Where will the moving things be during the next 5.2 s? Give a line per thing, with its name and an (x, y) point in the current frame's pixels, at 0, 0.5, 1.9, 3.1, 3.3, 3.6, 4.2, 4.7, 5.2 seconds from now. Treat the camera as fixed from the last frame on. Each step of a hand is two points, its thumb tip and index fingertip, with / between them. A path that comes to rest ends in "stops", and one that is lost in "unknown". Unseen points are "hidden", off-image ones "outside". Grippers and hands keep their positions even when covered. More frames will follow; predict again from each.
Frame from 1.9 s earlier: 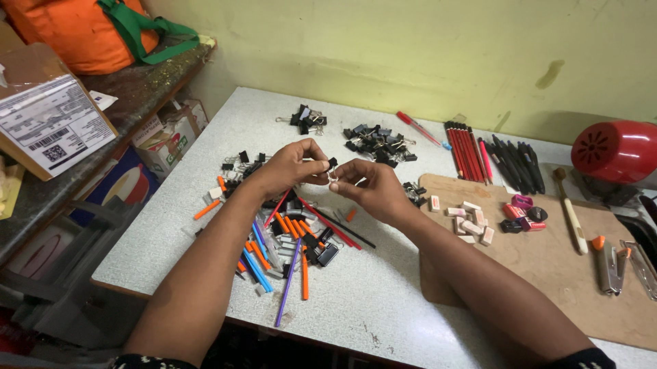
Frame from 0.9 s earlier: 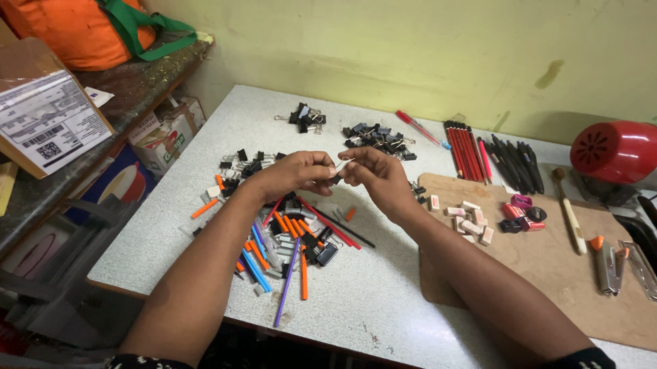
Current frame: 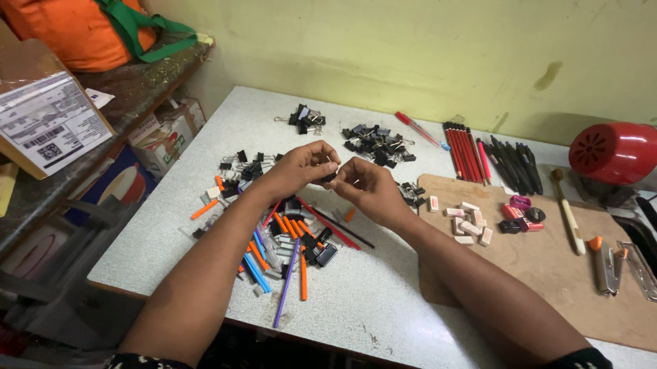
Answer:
black binder clip: (331, 176) (337, 176) (336, 161) (334, 171) (334, 177) (325, 183) (326, 181) (335, 173) (343, 170)
left hand: (335, 167)/(336, 164) (342, 166)/(335, 161) (329, 157)/(336, 154) (325, 162)/(334, 159) (325, 169)/(332, 167) (318, 180)/(322, 178) (315, 171)/(327, 175) (330, 171)/(335, 164) (330, 163)/(335, 152)
right hand: (336, 184)/(340, 182) (338, 181)/(345, 178) (341, 178)/(351, 169) (338, 181)/(343, 165) (331, 187)/(336, 167) (328, 194)/(332, 184) (331, 190)/(337, 182) (335, 178)/(342, 179) (346, 173)/(352, 172)

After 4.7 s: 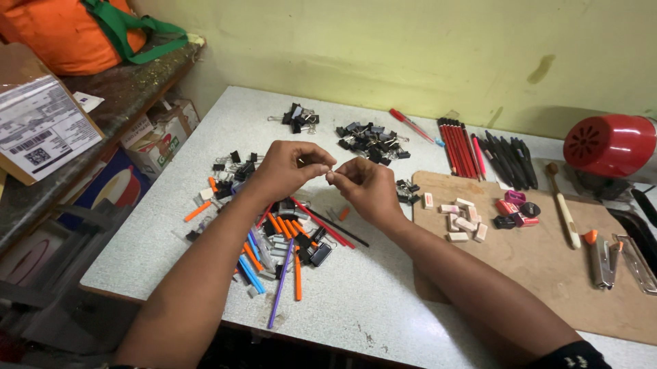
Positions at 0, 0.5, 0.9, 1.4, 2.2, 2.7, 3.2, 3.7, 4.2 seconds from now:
black binder clip: (330, 172) (338, 170) (385, 152) hidden hidden hidden hidden hidden hidden
small black binder clip: hidden hidden (297, 172) (307, 171) (333, 173) (334, 174) (340, 175) (332, 177) (327, 178)
left hand: (325, 170)/(330, 163) (324, 163)/(330, 151) (296, 188)/(301, 162) (314, 185)/(316, 174) (327, 170)/(326, 166) (328, 172)/(325, 168) (336, 179)/(337, 172) (330, 169)/(328, 173) (325, 169)/(331, 150)
right hand: (330, 177)/(337, 179) (341, 172)/(347, 171) (389, 149)/(391, 140) (347, 173)/(346, 166) (340, 176)/(335, 168) (337, 178)/(335, 168) (345, 180)/(344, 174) (335, 181)/(339, 175) (339, 174)/(347, 173)

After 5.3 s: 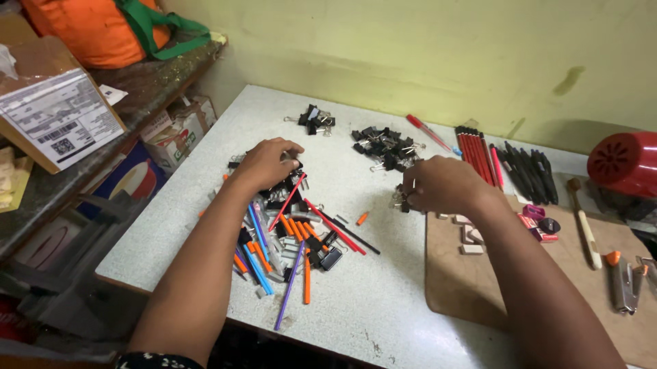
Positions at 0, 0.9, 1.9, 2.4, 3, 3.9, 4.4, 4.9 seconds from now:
left hand: (294, 165)/(299, 153) (345, 171)/(347, 163) (342, 163)/(343, 159) (342, 165)/(342, 160) (348, 169)/(346, 165) (344, 164)/(342, 159) (348, 165)/(346, 161) (349, 167)/(348, 162)
right hand: (416, 200)/(409, 193) (345, 194)/(350, 172) (357, 179)/(350, 165) (358, 178)/(351, 170) (361, 175)/(357, 168) (362, 177)/(357, 169) (354, 185)/(357, 177) (357, 189)/(359, 177)

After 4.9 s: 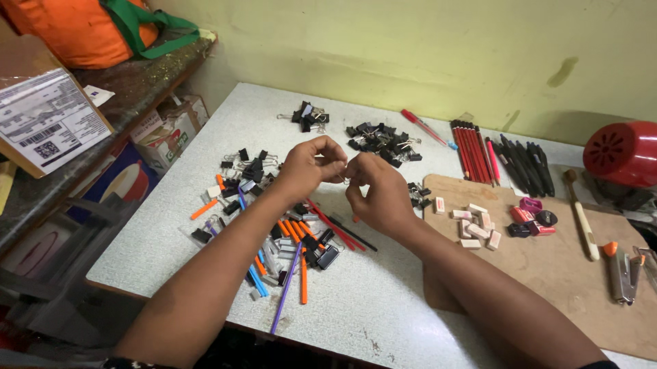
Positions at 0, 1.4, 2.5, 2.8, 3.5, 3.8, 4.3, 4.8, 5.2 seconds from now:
small black binder clip: hidden hidden (326, 172) (336, 172) (337, 175) (339, 181) (336, 176) (338, 175) (392, 186)
left hand: (343, 163)/(342, 159) (250, 152)/(254, 147) (321, 173)/(323, 170) (328, 176)/(333, 173) (331, 181)/(332, 176) (332, 184)/(333, 178) (330, 178)/(333, 171) (335, 184)/(338, 170) (288, 164)/(287, 150)
right hand: (351, 186)/(353, 174) (358, 175)/(356, 171) (340, 182)/(337, 160) (345, 181)/(339, 167) (346, 182)/(341, 174) (348, 185)/(346, 176) (332, 203)/(335, 174) (342, 185)/(344, 179) (393, 173)/(390, 175)

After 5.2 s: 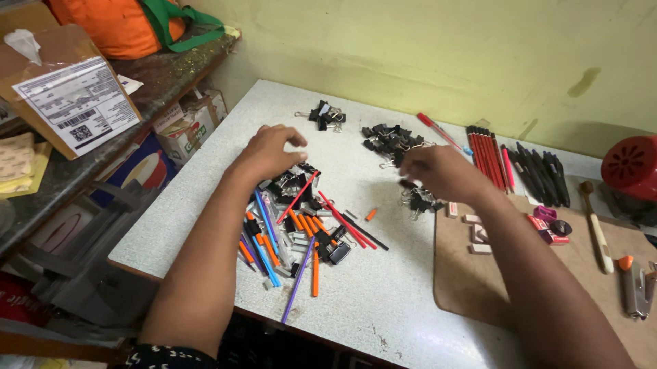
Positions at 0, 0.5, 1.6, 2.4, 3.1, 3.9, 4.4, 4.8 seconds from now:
left hand: (305, 157)/(304, 144) (305, 164)/(306, 159) (358, 159)/(353, 155) (357, 172)/(357, 155) (352, 174)/(366, 161) (354, 175)/(370, 158) (362, 177)/(355, 171) (360, 160)/(354, 160)
right hand: (409, 170)/(405, 173) (433, 164)/(421, 166) (359, 178)/(360, 161) (364, 174)/(367, 145) (362, 177)/(369, 149) (359, 177)/(367, 154) (354, 188)/(361, 148) (357, 176)/(368, 144)

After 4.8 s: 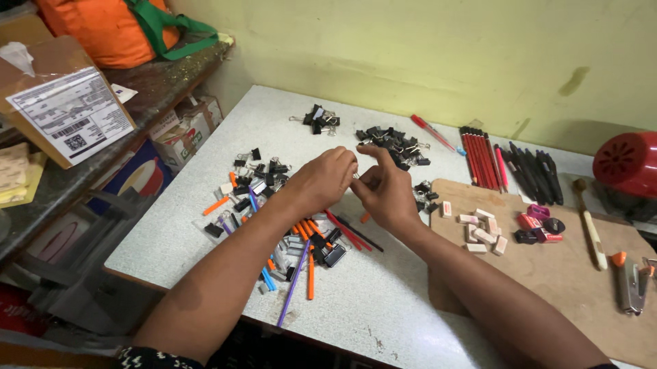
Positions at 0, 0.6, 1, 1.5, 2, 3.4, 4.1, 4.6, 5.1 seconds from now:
black binder clip: (356, 176) (381, 153) (428, 151) (413, 150) hidden hidden hidden hidden hidden
small black binder clip: hidden hidden hidden hidden hidden (342, 171) (353, 164) (348, 165) (435, 192)
left hand: (355, 165)/(349, 166) (350, 157)/(352, 148) (349, 175)/(351, 165) (341, 164)/(345, 155) (299, 173)/(300, 163) (349, 159)/(347, 143) (353, 170)/(350, 161) (353, 166)/(348, 160) (331, 140)/(329, 124)
right hand: (352, 181)/(362, 149) (389, 155)/(387, 156) (432, 147)/(433, 148) (421, 152)/(420, 144) (387, 162)/(381, 157) (352, 182)/(352, 177) (351, 176)/(360, 167) (353, 174)/(355, 173) (438, 187)/(437, 190)

